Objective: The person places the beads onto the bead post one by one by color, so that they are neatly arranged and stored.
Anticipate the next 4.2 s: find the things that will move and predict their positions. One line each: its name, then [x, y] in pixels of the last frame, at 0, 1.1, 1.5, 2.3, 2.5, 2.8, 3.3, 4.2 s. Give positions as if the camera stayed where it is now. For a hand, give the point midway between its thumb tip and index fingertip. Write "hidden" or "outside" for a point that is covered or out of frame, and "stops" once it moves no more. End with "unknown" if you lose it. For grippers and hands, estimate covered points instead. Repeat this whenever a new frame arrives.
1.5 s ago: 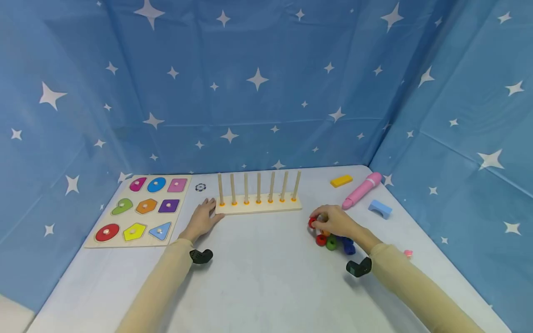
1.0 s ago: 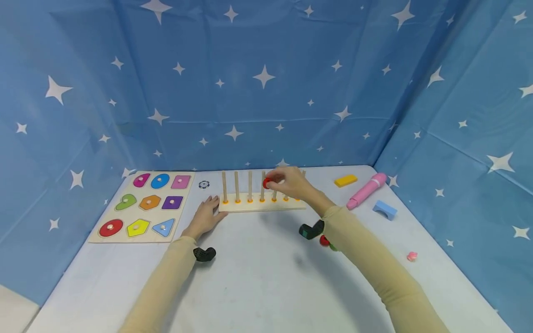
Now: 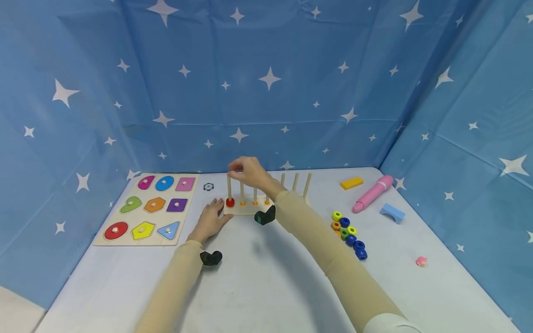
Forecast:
red bead: [331, 243] [331, 243] [331, 243] [318, 227] [305, 220] [281, 197] [245, 173] [231, 197]
right hand: [231, 171] [319, 223] [333, 241] [321, 227] [306, 217] [283, 196] [247, 172] [229, 171]

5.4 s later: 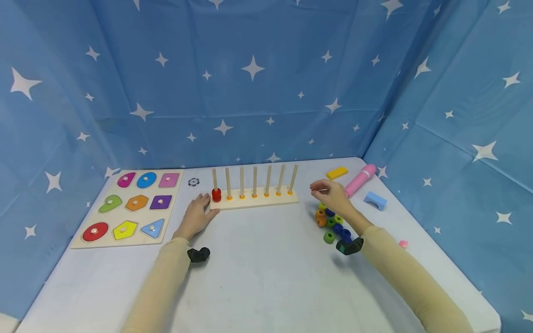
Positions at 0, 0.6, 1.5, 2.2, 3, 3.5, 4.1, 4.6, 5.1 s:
yellow bead: [322, 206] [322, 206] [305, 170] [236, 165] [230, 197] stops
right hand: [315, 189] [328, 204] [310, 169] [240, 162] [232, 164] [270, 165] [326, 193] [342, 211] [343, 218]

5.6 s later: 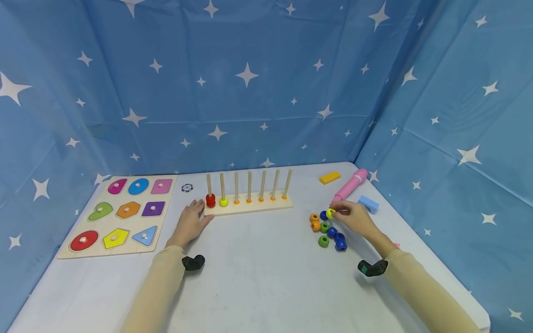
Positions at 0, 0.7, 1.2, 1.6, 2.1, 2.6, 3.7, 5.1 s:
yellow bead: [331, 213] [267, 176] [228, 172] [220, 173] [224, 197] stops
orange bead: [314, 218] hidden hidden hidden hidden hidden [314, 217] [250, 173]
right hand: [335, 211] [270, 175] [232, 170] [223, 170] [234, 167] [270, 170] [318, 215] [254, 172]

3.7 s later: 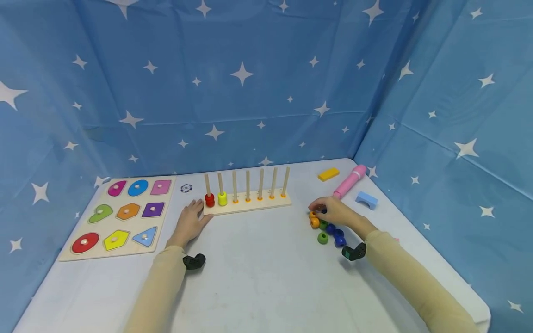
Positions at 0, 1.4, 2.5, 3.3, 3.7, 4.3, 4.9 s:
orange bead: [312, 215] [247, 172] [235, 200] stops
orange bead: [315, 223] [315, 223] [315, 223] [315, 223] [314, 221] [304, 210] [259, 178]
right hand: [316, 213] [251, 171] [250, 168] [311, 212] [314, 222] [305, 209] [262, 176]

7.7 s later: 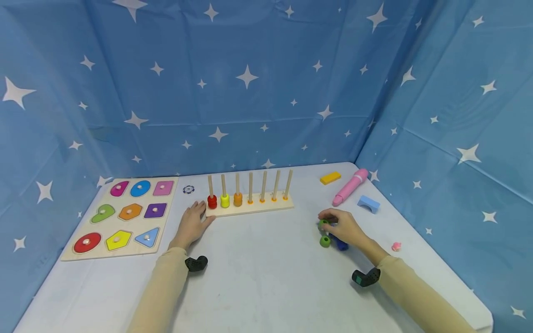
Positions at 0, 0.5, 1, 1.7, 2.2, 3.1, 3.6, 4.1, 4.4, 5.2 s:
green bead: [322, 224] [294, 194] [256, 173] [250, 200] stops
green bead: [325, 241] [325, 241] [325, 241] [325, 241] [325, 241] [325, 242] [323, 240] [299, 215] [283, 197] [250, 171]
right hand: [324, 221] [295, 192] [257, 172] [252, 168] [277, 178] [327, 240] [326, 238] [303, 214] [285, 196] [252, 169]

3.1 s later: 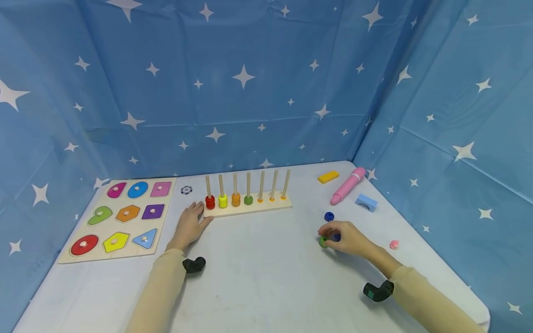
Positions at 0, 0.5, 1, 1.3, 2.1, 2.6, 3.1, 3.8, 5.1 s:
green bead: [323, 241] [321, 239] [297, 214] [281, 196] [248, 171] [248, 195] stops
blue bead: [329, 216] [329, 216] [329, 216] [329, 216] [329, 216] [329, 216] [329, 216] [329, 217] [276, 173]
right hand: [325, 239] [324, 237] [301, 213] [283, 196] [249, 169] [257, 167] [304, 182] [333, 212] [280, 170]

